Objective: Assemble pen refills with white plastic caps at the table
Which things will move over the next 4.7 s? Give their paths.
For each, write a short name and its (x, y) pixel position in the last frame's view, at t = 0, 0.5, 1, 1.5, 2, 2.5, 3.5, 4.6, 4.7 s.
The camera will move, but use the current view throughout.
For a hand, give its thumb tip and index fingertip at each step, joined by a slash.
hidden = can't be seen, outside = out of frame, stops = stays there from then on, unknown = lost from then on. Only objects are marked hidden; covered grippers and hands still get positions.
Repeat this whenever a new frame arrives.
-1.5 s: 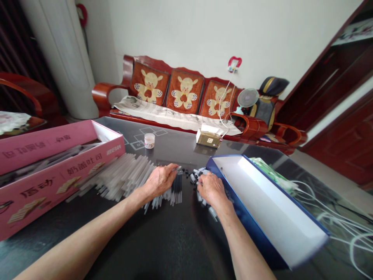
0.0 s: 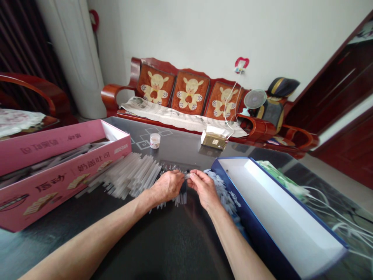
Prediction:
translucent white pen barrel: (183, 177) (184, 168) (205, 165) (224, 163) (231, 179) hidden hidden hidden hidden
white plastic pen cap: (188, 176) (190, 164) (203, 160) (215, 157) (227, 173) hidden hidden hidden hidden
left hand: (183, 179)/(181, 184) (181, 173)/(187, 172) (179, 175)/(184, 160) (180, 167)/(186, 151) (171, 161)/(175, 151) (163, 157)/(167, 153) (140, 161)/(142, 161) (177, 161)/(174, 159) (177, 163)/(175, 162)
right hand: (190, 174)/(191, 172) (184, 178)/(183, 172) (187, 179)/(183, 171) (235, 171)/(230, 170) (235, 184)/(234, 187) (230, 175)/(227, 179) (186, 185)/(183, 180) (187, 173)/(186, 170) (192, 170)/(193, 168)

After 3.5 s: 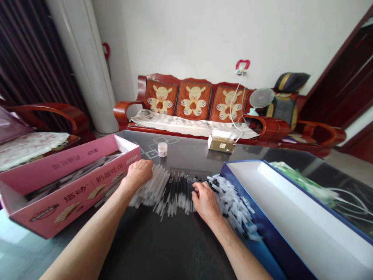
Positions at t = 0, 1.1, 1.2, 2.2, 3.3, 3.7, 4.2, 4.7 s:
translucent white pen barrel: hidden (184, 170) (188, 172) (183, 174) (184, 174) (184, 174) (183, 176) (187, 177)
black ink pen refill: hidden hidden hidden hidden (204, 175) (204, 171) (195, 176) (197, 174)
left hand: (150, 170)/(152, 170) (183, 168)/(181, 166) (184, 170)/(182, 169) (181, 176)/(185, 173) (185, 176)/(188, 169) (186, 176)/(186, 175) (189, 180)/(191, 178) (190, 179)/(190, 178)
right hand: (196, 192)/(192, 187) (195, 179)/(194, 177) (200, 177)/(200, 174) (201, 191)/(199, 188) (204, 180)/(203, 172) (215, 170)/(211, 170) (204, 175)/(200, 175) (211, 173)/(212, 172)

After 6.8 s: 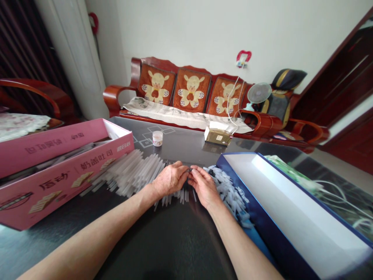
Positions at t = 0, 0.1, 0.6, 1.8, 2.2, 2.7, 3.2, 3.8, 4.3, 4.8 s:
translucent white pen barrel: (186, 170) (186, 170) (186, 171) (186, 172) (175, 171) (173, 171) (180, 164) (178, 157) (182, 162) (185, 164)
left hand: (187, 173)/(188, 174) (187, 173)/(187, 175) (187, 173)/(186, 176) (190, 176)/(186, 180) (189, 175)/(187, 176) (188, 174)/(186, 175) (190, 171)/(190, 166) (184, 158)/(184, 152) (185, 163)/(188, 161) (187, 166)/(191, 164)
right hand: (193, 171)/(192, 168) (193, 171)/(192, 167) (192, 171)/(190, 169) (195, 172)/(193, 182) (196, 169)/(192, 182) (193, 169)/(190, 180) (197, 168)/(194, 172) (186, 176)/(182, 177) (213, 177)/(209, 176) (199, 168)/(199, 165)

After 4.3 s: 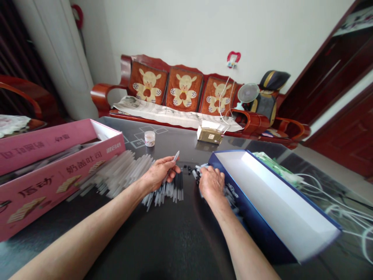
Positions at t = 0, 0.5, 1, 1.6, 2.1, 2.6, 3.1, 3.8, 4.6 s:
translucent white pen barrel: (174, 162) (177, 163) (182, 168) (179, 171) (178, 171) (178, 170) (179, 172) (181, 168) (231, 151)
white plastic pen cap: hidden (187, 165) (190, 166) (185, 168) (184, 169) (183, 170) (183, 171) (187, 169) (224, 144)
left hand: (177, 162)/(180, 161) (179, 166)/(183, 164) (182, 174)/(188, 168) (181, 173)/(176, 181) (178, 175)/(176, 178) (176, 175)/(176, 178) (175, 177)/(176, 178) (176, 170)/(179, 166) (173, 166)/(182, 154)
right hand: (205, 175)/(201, 174) (190, 166)/(191, 164) (193, 166)/(195, 164) (188, 168)/(189, 164) (187, 168)/(189, 166) (186, 168)/(189, 167) (186, 169)/(189, 169) (185, 169)/(186, 167) (240, 161)/(238, 163)

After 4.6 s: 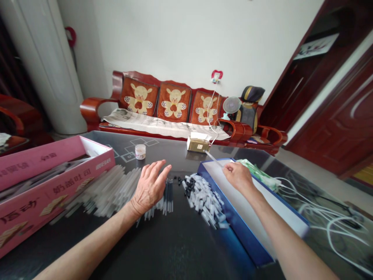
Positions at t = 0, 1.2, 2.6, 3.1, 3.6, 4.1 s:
left hand: (162, 179)/(170, 167) (133, 170)/(135, 170) (130, 178)/(134, 175) (146, 177)/(142, 175) (139, 179)/(142, 177) (141, 167)/(148, 162)
right hand: (224, 170)/(222, 171) (175, 184)/(171, 182) (175, 185)/(171, 182) (175, 185)/(171, 181) (175, 185)/(171, 182) (181, 182)/(176, 178)

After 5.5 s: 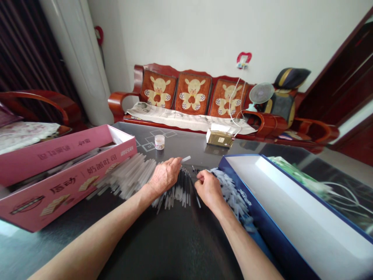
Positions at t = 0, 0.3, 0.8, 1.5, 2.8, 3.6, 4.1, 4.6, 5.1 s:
translucent white pen barrel: (182, 160) (183, 161) (182, 164) (188, 169) (187, 167) (188, 168) (186, 171) stops
black ink pen refill: (196, 175) (199, 166) (202, 163) (203, 168) hidden hidden hidden hidden hidden
left hand: (179, 166)/(181, 161) (178, 168)/(183, 159) (182, 168)/(185, 163) (188, 175)/(190, 169) (184, 170)/(189, 163) (186, 172)/(188, 170) (186, 174)/(189, 172) (185, 172)/(186, 172) (186, 173)/(186, 174)
right hand: (200, 183)/(196, 179) (200, 175)/(200, 166) (211, 163)/(209, 163) (199, 169)/(195, 168) (201, 171)/(198, 170) (194, 170)/(194, 168) (192, 171)/(192, 168) (190, 170)/(189, 169) (190, 170)/(188, 173)

